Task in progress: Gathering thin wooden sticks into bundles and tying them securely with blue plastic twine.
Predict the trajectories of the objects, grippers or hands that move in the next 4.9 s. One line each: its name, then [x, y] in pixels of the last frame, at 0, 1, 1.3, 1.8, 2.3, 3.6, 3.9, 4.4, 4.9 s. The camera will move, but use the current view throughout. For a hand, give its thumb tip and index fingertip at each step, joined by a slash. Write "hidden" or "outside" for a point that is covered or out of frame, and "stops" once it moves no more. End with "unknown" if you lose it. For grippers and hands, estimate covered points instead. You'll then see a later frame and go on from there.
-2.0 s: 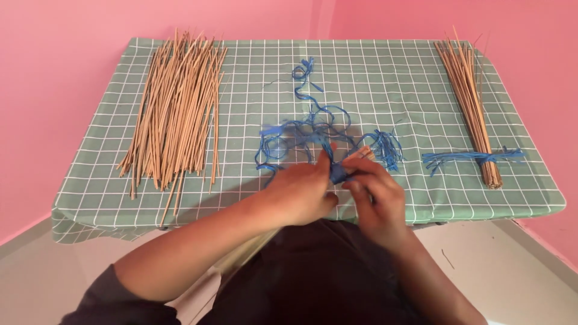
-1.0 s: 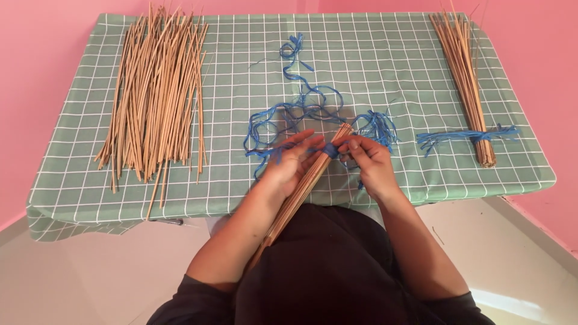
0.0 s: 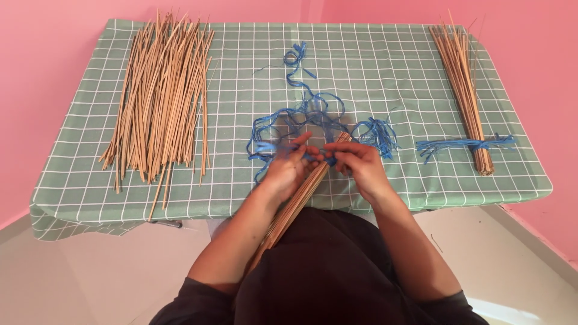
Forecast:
strand of blue plastic twine: [327, 159] [320, 156] [320, 156] [330, 150] [330, 149] [325, 153] [326, 151] stops
left hand: [304, 147]/[309, 134] [302, 141]/[308, 138] [308, 141]/[309, 142] [329, 152]/[328, 150] [326, 153]/[326, 148] [320, 161]/[317, 154] [325, 160]/[319, 153] [325, 156]/[322, 150] [321, 154]/[321, 148]
right hand: [338, 152]/[328, 145] [330, 155]/[323, 146] [331, 154]/[323, 147] [325, 153]/[323, 148] [327, 158]/[324, 163] [321, 152]/[322, 151] [327, 146]/[324, 149] [328, 147]/[328, 145] [323, 142]/[324, 142]

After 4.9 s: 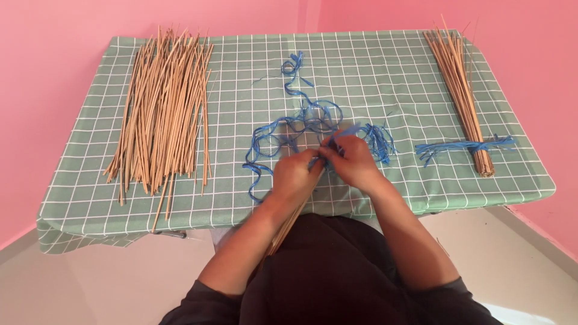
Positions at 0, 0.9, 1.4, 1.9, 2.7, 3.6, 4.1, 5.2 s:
strand of blue plastic twine: [325, 153] [326, 162] [332, 162] [332, 160] [329, 163] [330, 165] [330, 163] [326, 162]
right hand: [322, 149]/[323, 149] [328, 156]/[328, 155] [328, 144]/[328, 141] [338, 149]/[336, 146] [325, 172]/[323, 156] [331, 156]/[328, 157] [328, 156]/[326, 153] [327, 167]/[326, 163]

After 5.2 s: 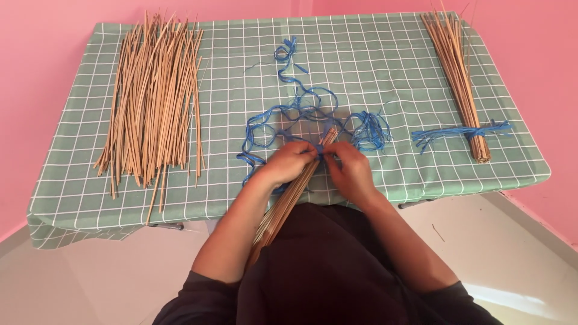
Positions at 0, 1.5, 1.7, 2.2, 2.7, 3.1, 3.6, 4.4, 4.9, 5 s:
bundle of thin wooden sticks: [282, 209] [282, 211] [283, 210] [282, 209] [281, 204] [281, 203] [271, 207] [397, 67] [440, 88] [428, 97]
strand of blue plastic twine: [321, 151] [324, 154] [323, 155] [320, 151] [321, 145] [320, 146] [307, 144] [446, 144] [443, 160] [426, 163]
left hand: [316, 151]/[319, 153] [315, 149]/[322, 148] [314, 148]/[321, 148] [309, 145]/[316, 144] [299, 134]/[306, 127] [295, 135]/[304, 128] [300, 137]/[310, 127] unknown
right hand: [322, 157]/[321, 152] [324, 179]/[329, 177] [327, 183]/[331, 181] [339, 176]/[335, 184] [350, 165]/[345, 172] [350, 169]/[346, 178] [309, 164]/[300, 159] [431, 140]/[446, 127] [433, 169]/[452, 142] [419, 167]/[434, 145]

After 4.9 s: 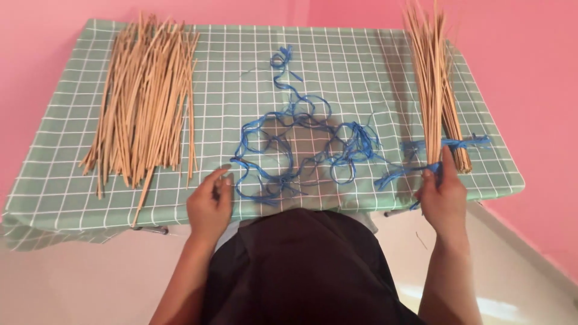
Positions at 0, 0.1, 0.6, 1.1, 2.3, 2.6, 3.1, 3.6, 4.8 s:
bundle of thin wooden sticks: [431, 99] [419, 107] [368, 77] [351, 88] [327, 86] [396, 74] [434, 93] [427, 92] [431, 103]
strand of blue plastic twine: [432, 168] [416, 170] [374, 131] [362, 133] [360, 131] [405, 126] [434, 142] [432, 142] [448, 145]
left hand: [229, 182]/[228, 173] [232, 180]/[232, 174] [234, 179]/[237, 175] [232, 178]/[236, 176] [232, 178]/[235, 175] [232, 177]/[234, 175] [231, 178]/[232, 174] [230, 178]/[232, 174] [194, 136]/[164, 131]
right hand: [422, 176]/[440, 151] [409, 174]/[424, 153] [370, 135]/[378, 115] [361, 137]/[365, 116] [360, 135]/[360, 115] [404, 129]/[414, 110] [435, 146]/[447, 130] [440, 151]/[473, 140] [372, 168]/[377, 160]

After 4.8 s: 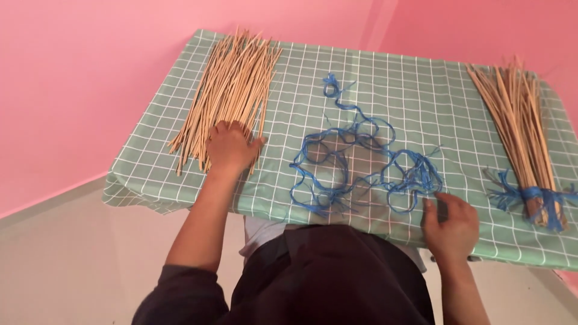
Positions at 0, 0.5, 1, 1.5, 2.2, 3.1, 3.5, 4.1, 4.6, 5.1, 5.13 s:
bundle of thin wooden sticks: hidden [245, 91] [245, 88] [242, 91] [244, 92] [249, 92] [242, 64] [279, 80] [276, 82] stops
left hand: [263, 136]/[239, 127] [246, 135]/[240, 123] [248, 131]/[241, 131] [245, 124]/[234, 122] [246, 129]/[236, 123] [258, 124]/[255, 124] [265, 90]/[259, 81] [293, 127]/[288, 133] [291, 131]/[271, 127] [288, 137]/[252, 116] [287, 137]/[258, 115]

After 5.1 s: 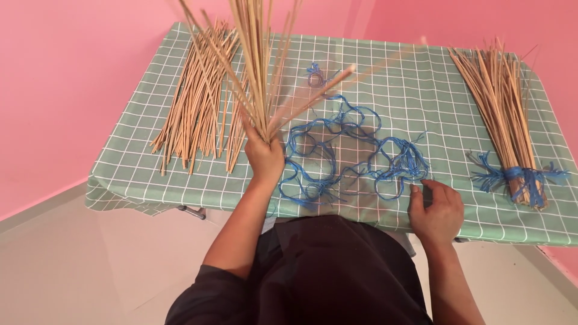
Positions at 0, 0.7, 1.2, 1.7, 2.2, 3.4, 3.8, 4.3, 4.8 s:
bundle of thin wooden sticks: [258, 79] [261, 71] [264, 70] [280, 61] [370, 43] [245, 62] [270, 66] [332, 95] [397, 108]
left hand: [273, 132]/[241, 110] [273, 125]/[265, 115] [273, 126]/[270, 121] [281, 123]/[275, 118] [322, 153]/[312, 120] [276, 99]/[285, 104] [283, 111]/[282, 124] [340, 146]/[340, 163] [362, 177]/[365, 180]
right hand: [415, 189]/[424, 183] [362, 163]/[384, 128] [247, 131]/[267, 58] [255, 92]/[259, 88] [336, 57]/[339, 45] [323, 124]/[343, 80] [375, 167]/[380, 153] [381, 148]/[324, 134] [344, 157]/[350, 118]

